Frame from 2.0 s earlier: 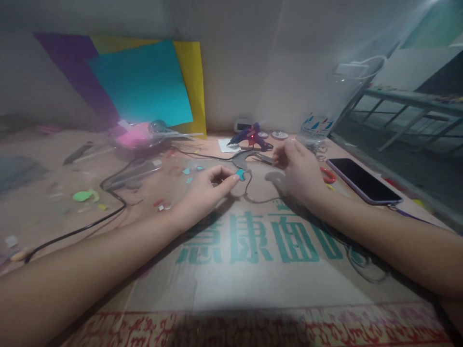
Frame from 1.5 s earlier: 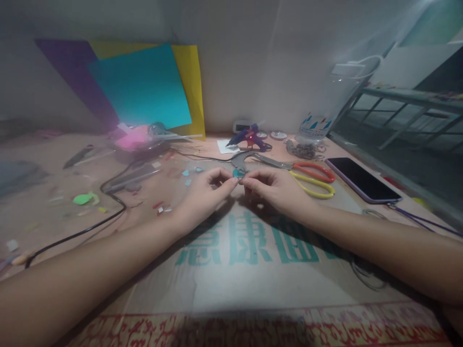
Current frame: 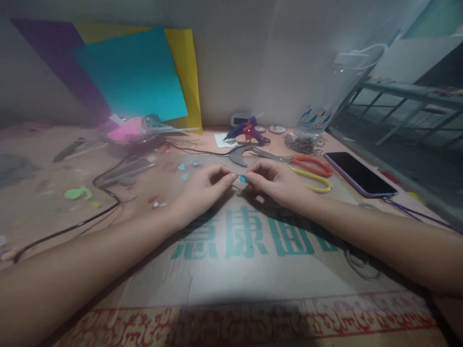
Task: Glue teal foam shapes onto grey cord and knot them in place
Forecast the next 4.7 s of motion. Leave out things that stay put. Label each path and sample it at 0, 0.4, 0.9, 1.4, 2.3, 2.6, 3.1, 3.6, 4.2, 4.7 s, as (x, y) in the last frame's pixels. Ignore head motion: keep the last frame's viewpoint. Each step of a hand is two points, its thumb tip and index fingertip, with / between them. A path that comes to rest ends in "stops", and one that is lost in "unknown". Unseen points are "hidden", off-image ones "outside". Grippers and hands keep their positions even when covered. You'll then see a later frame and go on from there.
left hand: (237, 176)/(235, 185) (240, 181)/(238, 194) (240, 179)/(241, 191) (239, 182)/(238, 192) (243, 180)/(242, 189) (242, 181)/(241, 191) (237, 188)/(237, 194) (236, 183)/(237, 192) stops
right hand: (244, 175)/(249, 181) (244, 177)/(249, 182) (246, 172)/(252, 180) (247, 172)/(249, 185) (243, 174)/(248, 180) (243, 175)/(245, 182) (242, 181)/(240, 181) (246, 172)/(241, 175) (250, 171)/(238, 178) (257, 154)/(264, 159)

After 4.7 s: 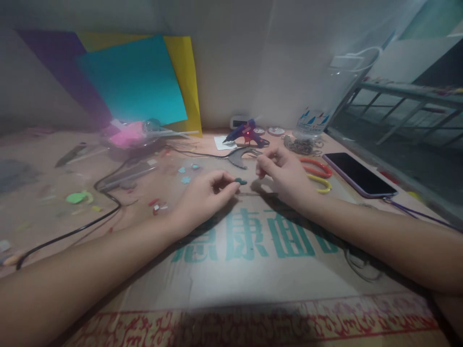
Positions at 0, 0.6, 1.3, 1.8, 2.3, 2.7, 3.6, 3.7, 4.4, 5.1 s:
left hand: (238, 186)/(236, 192) (238, 182)/(235, 189) (238, 182)/(235, 190) (237, 181)/(235, 189) (238, 184)/(237, 190) (240, 182)/(238, 195) (240, 189)/(238, 197) (240, 191)/(235, 197) (240, 183)/(239, 189) (234, 175)/(233, 181)
right hand: (256, 156)/(263, 161) (249, 167)/(254, 168) (248, 170)/(255, 173) (250, 162)/(247, 168) (243, 179)/(243, 182) (245, 173)/(247, 178) (244, 176)/(244, 181) (243, 178)/(244, 183) (243, 173)/(246, 184) (242, 181)/(242, 185)

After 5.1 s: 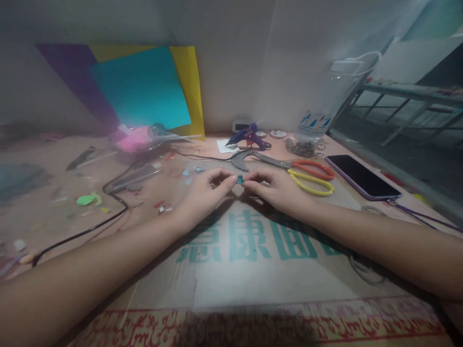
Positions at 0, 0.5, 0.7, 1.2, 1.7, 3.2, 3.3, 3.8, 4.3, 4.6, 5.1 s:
teal foam shape: (239, 179) (239, 178) (239, 179) (234, 176) (236, 176) (233, 172) (233, 172) (235, 175) (234, 174) (232, 173) (230, 171)
grey cord: (247, 198) (248, 197) (248, 198) (256, 199) (248, 195) (249, 192) (247, 193) (247, 195) (255, 192) (260, 192) (261, 192)
right hand: (244, 183)/(245, 187) (240, 182)/(244, 190) (240, 183)/(243, 190) (271, 139)/(283, 155) (241, 186)/(233, 180) (249, 189)/(241, 183) (246, 193)/(238, 190) (247, 197)/(240, 199) (250, 167)/(257, 174) (277, 141)/(282, 153) (280, 186)/(283, 196)

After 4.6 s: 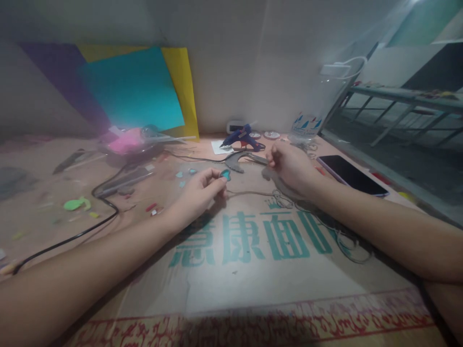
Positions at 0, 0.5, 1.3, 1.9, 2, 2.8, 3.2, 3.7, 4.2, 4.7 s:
grey cord: (253, 193) (254, 193) (238, 200) (255, 195) (254, 196) (255, 196) (259, 197) (262, 197) (273, 197) (271, 198)
blue hot glue gun: (241, 136) (241, 136) (241, 136) (241, 136) (241, 136) (241, 136) (241, 136) (241, 136) (240, 135) (251, 128)
right hand: (270, 142)/(275, 153) (271, 186)/(275, 196) (238, 196)/(232, 196) (249, 165)/(253, 171) (249, 168)/(253, 175) (242, 183)/(241, 184) (256, 150)/(261, 158) (301, 199)/(286, 210) (247, 144)/(249, 138) (250, 140)/(255, 144)

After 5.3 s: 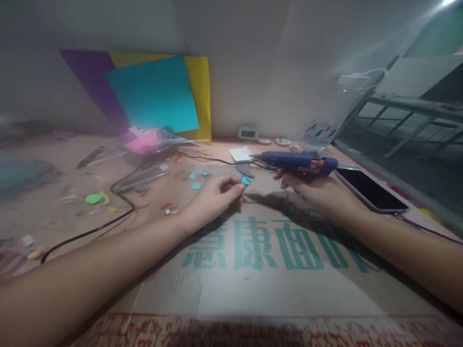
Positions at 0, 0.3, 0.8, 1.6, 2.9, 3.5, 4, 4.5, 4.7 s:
teal foam shape: (245, 180) (245, 186) (248, 194) (256, 197) (255, 198) (253, 196) stops
grey cord: (282, 200) (279, 201) (262, 202) (263, 206) hidden hidden hidden hidden hidden
blue hot glue gun: (300, 164) (298, 172) (290, 158) (274, 170) stops
left hand: (248, 185)/(243, 189) (243, 188)/(245, 186) (247, 188)/(245, 192) (250, 191)/(243, 195) (253, 202)/(249, 202) (250, 198)/(247, 200) (251, 198)/(248, 198) (249, 196)/(245, 201) (251, 197)/(247, 202)
right hand: (282, 174)/(279, 179) (280, 183)/(277, 187) (270, 175)/(274, 181) (257, 190)/(258, 189) stops

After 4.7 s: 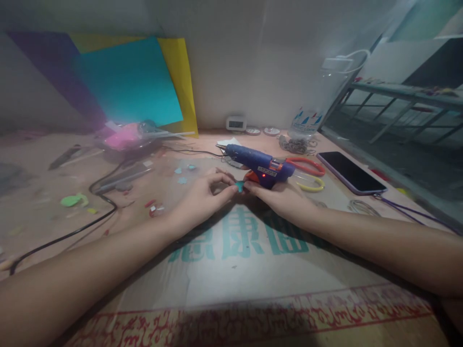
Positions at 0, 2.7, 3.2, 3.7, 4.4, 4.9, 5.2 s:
teal foam shape: (239, 186) (226, 174) stops
grey cord: hidden (249, 191) (251, 191) (251, 190) (276, 197) stops
blue hot glue gun: (259, 162) (270, 177) (271, 175) (271, 173) (261, 115) (244, 129) (245, 128)
left hand: (238, 188)/(235, 193) (224, 175)/(221, 183) stops
right hand: (245, 182)/(245, 181) (267, 189)/(264, 182) unknown

